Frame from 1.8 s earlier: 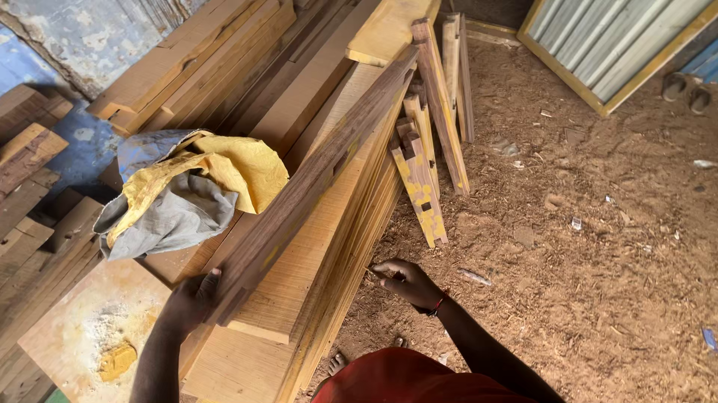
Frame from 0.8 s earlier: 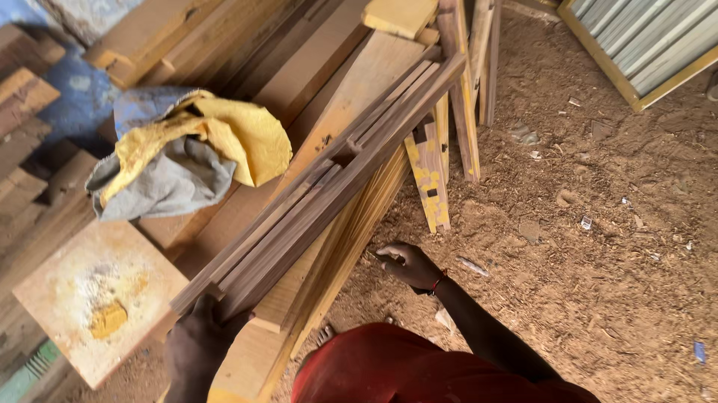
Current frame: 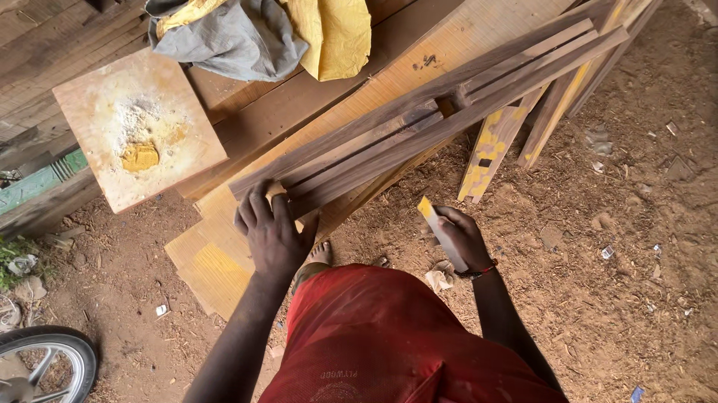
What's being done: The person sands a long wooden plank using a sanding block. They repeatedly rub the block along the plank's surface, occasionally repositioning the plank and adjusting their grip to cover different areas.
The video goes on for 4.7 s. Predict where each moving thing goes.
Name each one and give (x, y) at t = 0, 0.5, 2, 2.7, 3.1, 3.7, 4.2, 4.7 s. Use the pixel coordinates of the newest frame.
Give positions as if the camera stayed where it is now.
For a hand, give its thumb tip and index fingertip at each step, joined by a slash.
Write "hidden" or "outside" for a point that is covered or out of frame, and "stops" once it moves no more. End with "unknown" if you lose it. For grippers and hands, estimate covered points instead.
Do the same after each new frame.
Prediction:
long dark grooved wooden plank: (440, 112) (441, 119) (432, 107) (431, 109) (428, 109) (424, 116) (446, 114) (455, 107)
flat metal scraper with yellow putty: (442, 235) (460, 203) (450, 150) (417, 161) (423, 166) (440, 154) (499, 128) (507, 223)
left hand: (317, 212)/(286, 196) (370, 172)/(344, 130) (380, 169)/(355, 126) (375, 163)/(357, 126) (375, 160)/(358, 127) (377, 162)/(358, 129) (385, 162)/(359, 126) (422, 142)/(410, 84)
right hand: (440, 221)/(429, 208) (475, 190)/(447, 175) (445, 161)/(448, 135) (414, 173)/(416, 143) (429, 184)/(420, 155) (453, 167)/(429, 152) (512, 142)/(493, 118) (508, 234)/(507, 212)

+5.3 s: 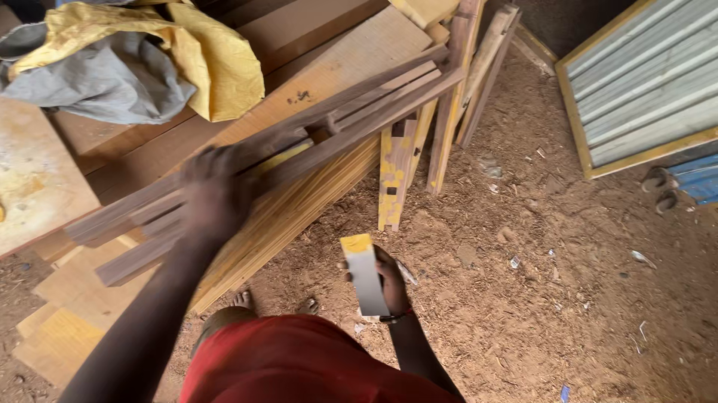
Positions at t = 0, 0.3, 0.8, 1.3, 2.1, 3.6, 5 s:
long dark grooved wooden plank: (312, 137) (332, 138) (255, 126) (216, 117) (236, 127) (236, 118) (278, 117)
flat metal scraper with yellow putty: (365, 274) (342, 266) (242, 262) (207, 276) (170, 263) (223, 227) (167, 272)
left hand: (251, 180)/(235, 145) (157, 216)/(156, 196) (101, 198)/(110, 190) (98, 196)/(106, 191) (104, 192)/(115, 189) (98, 185)/(106, 180) (122, 185)/(117, 168)
right hand: (376, 261)/(354, 243) (355, 251)/(331, 237) (254, 238)/(237, 230) (209, 258)/(218, 244) (163, 272)/(166, 240) (219, 239)/(219, 208) (155, 282)/(171, 274)

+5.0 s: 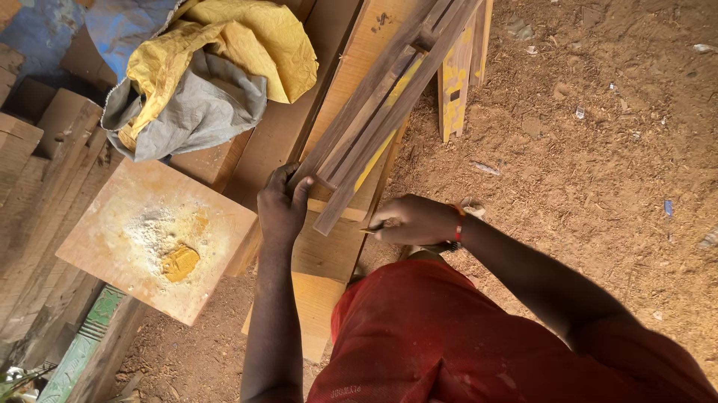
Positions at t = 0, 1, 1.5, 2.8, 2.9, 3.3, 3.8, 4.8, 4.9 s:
long dark grooved wooden plank: (417, 49) (404, 80) (360, 162) (369, 171) (365, 170) (367, 159) (380, 154) (377, 162) (378, 164)
flat metal scraper with yellow putty: (376, 229) (425, 222) (470, 187) (436, 164) (423, 164) (429, 148) (445, 114) (470, 54) (465, 43)
left hand: (311, 177)/(295, 167) (293, 229)/(280, 204) (280, 345)/(261, 319) (383, 198)/(345, 158) (376, 195)/(350, 156) (379, 172)/(351, 136) (399, 150)/(379, 100) (401, 144)/(373, 103) (404, 147)/(374, 105)
right hand: (379, 238)/(375, 231) (430, 230)/(426, 225) (462, 173)/(446, 176) (439, 178)/(423, 150) (431, 173)/(413, 147) (437, 160)/(416, 138) (451, 125)/(430, 101) (481, 64)/(456, 48) (471, 53)/(452, 34)

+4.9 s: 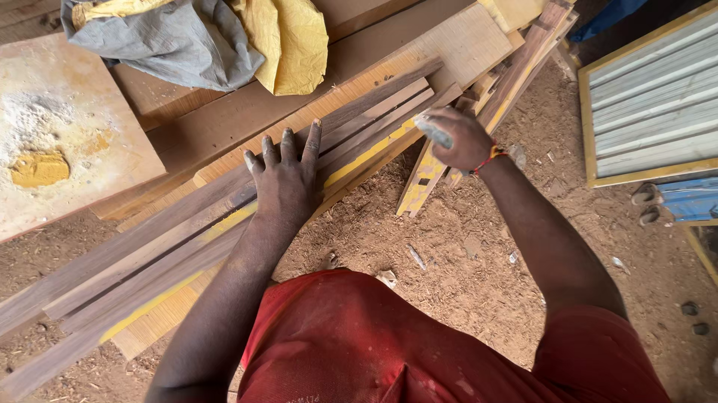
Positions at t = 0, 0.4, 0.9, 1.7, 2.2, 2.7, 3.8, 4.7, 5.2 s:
long dark grooved wooden plank: (285, 182) (271, 175) (166, 177) (144, 178) (239, 165) (312, 163) (294, 162) (284, 173) (291, 170)
flat metal scraper with yellow putty: (434, 132) (454, 98) (430, 122) (343, 187) (337, 225) (434, 173) (433, 128) (453, 116) (417, 142)
left hand: (322, 184)/(314, 124) (299, 208)/(274, 140) (275, 238)/(260, 199) (263, 242)/(256, 219) (270, 236)/(263, 214) (361, 178)/(351, 128) (362, 138)/(372, 95) (354, 145)/(375, 103) (362, 142)/(374, 98)
right hand: (434, 143)/(428, 116) (446, 110)/(450, 99) (414, 107)/(418, 116) (334, 185)/(340, 184) (341, 229)/(333, 217) (452, 159)/(426, 143) (432, 136)/(426, 113) (452, 125)/(450, 105) (434, 156)/(413, 136)

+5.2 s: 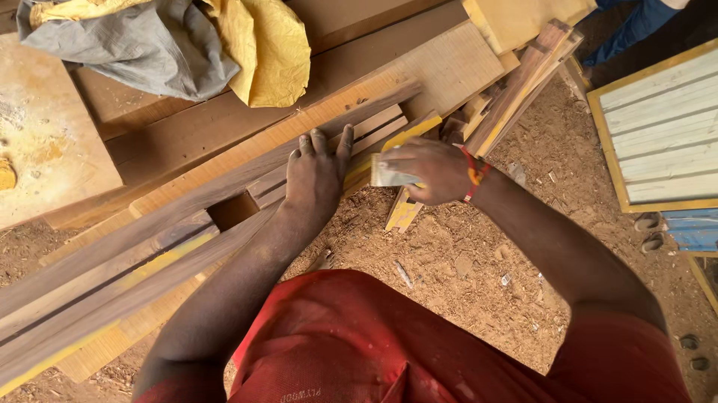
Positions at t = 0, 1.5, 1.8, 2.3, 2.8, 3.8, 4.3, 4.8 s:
flat metal scraper with yellow putty: (394, 172) (474, 125) (465, 155) (387, 227) (377, 259) (381, 267) (384, 267) (380, 263)
left hand: (332, 171)/(346, 123) (335, 186)/(324, 125) (336, 190)/(328, 125) (366, 207)/(381, 198) (336, 245)/(338, 238) (346, 232)/(342, 223) (355, 239)/(349, 234) (336, 243)/(332, 238)
right hand: (412, 190)/(390, 166) (488, 132)/(471, 123) (476, 145)/(448, 128) (399, 232)/(376, 212) (386, 246)/(357, 236) (392, 253)/(364, 251) (394, 250)/(365, 248) (388, 244)/(359, 244)

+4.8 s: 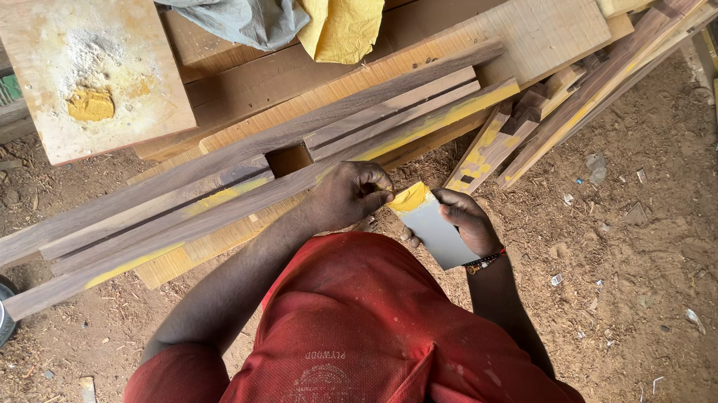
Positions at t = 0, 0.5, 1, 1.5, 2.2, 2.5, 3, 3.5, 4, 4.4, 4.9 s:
long dark grooved wooden plank: (288, 161) (288, 161) (288, 161) (288, 161) (288, 161) (288, 161) (288, 161) (288, 161) (288, 161) (223, 148) (208, 135)
flat metal scraper with yellow putty: (432, 225) (433, 221) (457, 139) (414, 182) (461, 131) (426, 149) (370, 204) (374, 216) (382, 222) (391, 230) (399, 246)
left hand: (391, 197)/(387, 193) (387, 192)/(383, 187) (350, 202)/(342, 213) (347, 224)/(342, 221) (311, 240)/(312, 238) (312, 244)/(315, 245) (301, 234)/(306, 237) (317, 229)/(325, 224) (361, 212)/(349, 207) (349, 139)/(344, 100) (431, 76)/(438, 19)
right hand: (444, 207)/(414, 204) (451, 200)/(418, 192) (448, 148)/(461, 124) (402, 178)/(416, 157) (457, 122)/(465, 125) (416, 146)/(423, 151) (364, 210)/(360, 196) (372, 224)/(368, 207) (378, 232)/(377, 213) (384, 238)/(385, 219) (392, 254)/(397, 233)

